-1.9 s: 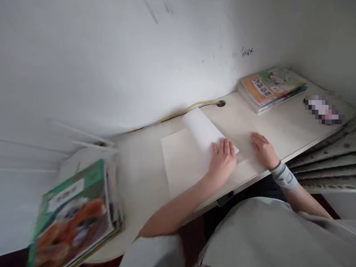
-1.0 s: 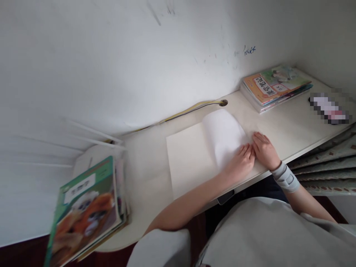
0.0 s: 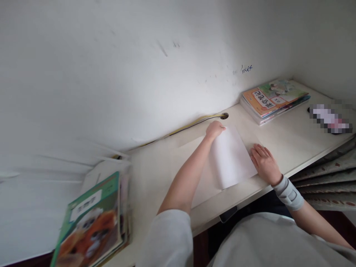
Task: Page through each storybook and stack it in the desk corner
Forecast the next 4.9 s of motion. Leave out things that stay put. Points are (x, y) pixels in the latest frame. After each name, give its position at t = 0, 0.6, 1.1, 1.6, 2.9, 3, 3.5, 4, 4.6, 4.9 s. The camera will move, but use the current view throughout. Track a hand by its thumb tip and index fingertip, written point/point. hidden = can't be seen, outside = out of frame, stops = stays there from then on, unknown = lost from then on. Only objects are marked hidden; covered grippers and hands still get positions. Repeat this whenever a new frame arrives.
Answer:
right hand: (252, 157)/(250, 150) (253, 157)/(250, 150) (254, 157)/(251, 150) (256, 155)/(250, 150) (264, 155)/(257, 150) (265, 155)/(258, 150) (265, 154)/(261, 149) (264, 155)/(261, 151) (263, 154)/(260, 145) (263, 154)/(261, 146)

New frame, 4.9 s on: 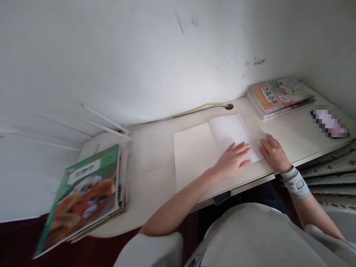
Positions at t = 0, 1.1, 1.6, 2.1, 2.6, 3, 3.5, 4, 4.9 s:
blue math textbook with city photo: (217, 150) (215, 150) (216, 149) (217, 148) (220, 148) (223, 148) (225, 150) stops
clear plastic book cover: (208, 152) (209, 152) (209, 152) (209, 152) (212, 152) (213, 153) (213, 154) (214, 154) (215, 151)
left hand: (246, 160)/(248, 150) (174, 154)/(173, 155) (176, 150)/(176, 150) (173, 140)/(176, 142) (178, 148)/(177, 143) (183, 159)/(185, 160) (174, 165)/(175, 169) (201, 157)/(197, 146) (243, 161)/(247, 152)
right hand: (262, 148)/(261, 141) (237, 153)/(235, 141) (237, 152)/(236, 140) (236, 153)/(235, 141) (229, 149)/(225, 139) (225, 150)/(222, 145) (230, 146)/(226, 141) (227, 146)/(224, 134) (266, 146)/(264, 137)

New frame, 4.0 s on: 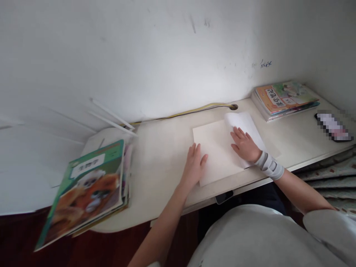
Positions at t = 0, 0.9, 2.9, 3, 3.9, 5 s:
left hand: (205, 154)/(202, 144) (246, 160)/(250, 152) unknown
right hand: (232, 145)/(229, 133) (270, 147)/(267, 138) (258, 153)/(259, 138) (258, 153)/(260, 138) (260, 158)/(256, 145) (266, 160)/(261, 159)

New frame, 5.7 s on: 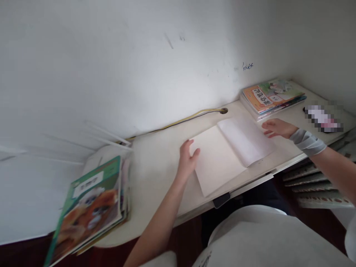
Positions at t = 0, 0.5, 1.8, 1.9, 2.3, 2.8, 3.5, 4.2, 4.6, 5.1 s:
blue math textbook with city photo: (229, 151) (230, 148) (212, 157) (206, 159) (237, 156) (250, 146) (245, 147) (247, 146) (248, 146) (240, 148)
clear plastic book cover: (218, 156) (218, 154) (206, 160) (207, 161) (210, 162) (221, 157) stops
left hand: (199, 150)/(196, 142) (187, 164)/(186, 163) (193, 150)/(183, 159) (203, 145)/(194, 155) (226, 155)/(227, 146) (208, 167)/(201, 156) (227, 163)/(223, 153) (227, 163)/(223, 152) (228, 162)/(223, 151) (229, 162)/(226, 152)
right hand: (261, 126)/(263, 129) (252, 133)/(249, 136) (233, 131)/(218, 144) unknown

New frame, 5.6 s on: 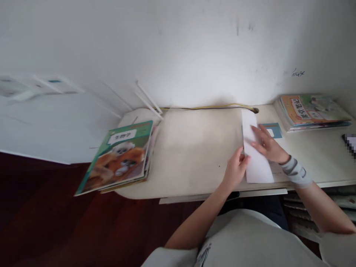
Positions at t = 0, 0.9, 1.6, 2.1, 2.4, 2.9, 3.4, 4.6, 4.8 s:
blue math textbook with city photo: (261, 151) (254, 155) (258, 156) (253, 155) (252, 155) (252, 154) (252, 153) (256, 153) (253, 154)
left hand: (248, 157)/(246, 151) (216, 161)/(208, 146) (213, 159)/(210, 148) (224, 164)/(225, 155) (224, 164)/(222, 152) (219, 172)/(218, 158) (218, 175)/(220, 162) (220, 172)/(224, 160) (240, 184)/(237, 172)
right hand: (251, 144)/(251, 128) (225, 148)/(226, 137) (231, 168)/(229, 152) (252, 182)/(240, 165) (246, 180)/(235, 175) (234, 174)/(231, 169) (228, 182)/(225, 173) (233, 137)/(235, 125) (235, 131)/(237, 122)

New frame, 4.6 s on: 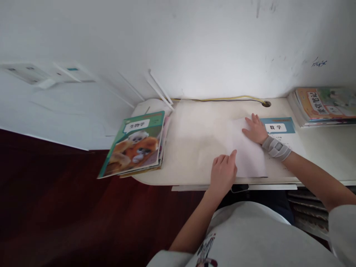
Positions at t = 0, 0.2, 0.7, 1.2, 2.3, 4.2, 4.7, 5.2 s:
blue math textbook with city photo: (266, 147) (264, 147) (264, 147) (263, 148) (261, 148) hidden (282, 146) (277, 150)
clear plastic book cover: (259, 148) (257, 147) (258, 148) (258, 148) (258, 148) hidden (283, 145) (277, 150)
left hand: (232, 163)/(236, 152) (252, 176)/(248, 164) (250, 176)/(250, 176) (250, 178)/(253, 173) (217, 152)/(218, 148) unknown
right hand: (243, 129)/(245, 118) (245, 124)/(248, 115) (246, 120)/(244, 117) (243, 127)/(241, 122) (255, 128)/(257, 120) unknown

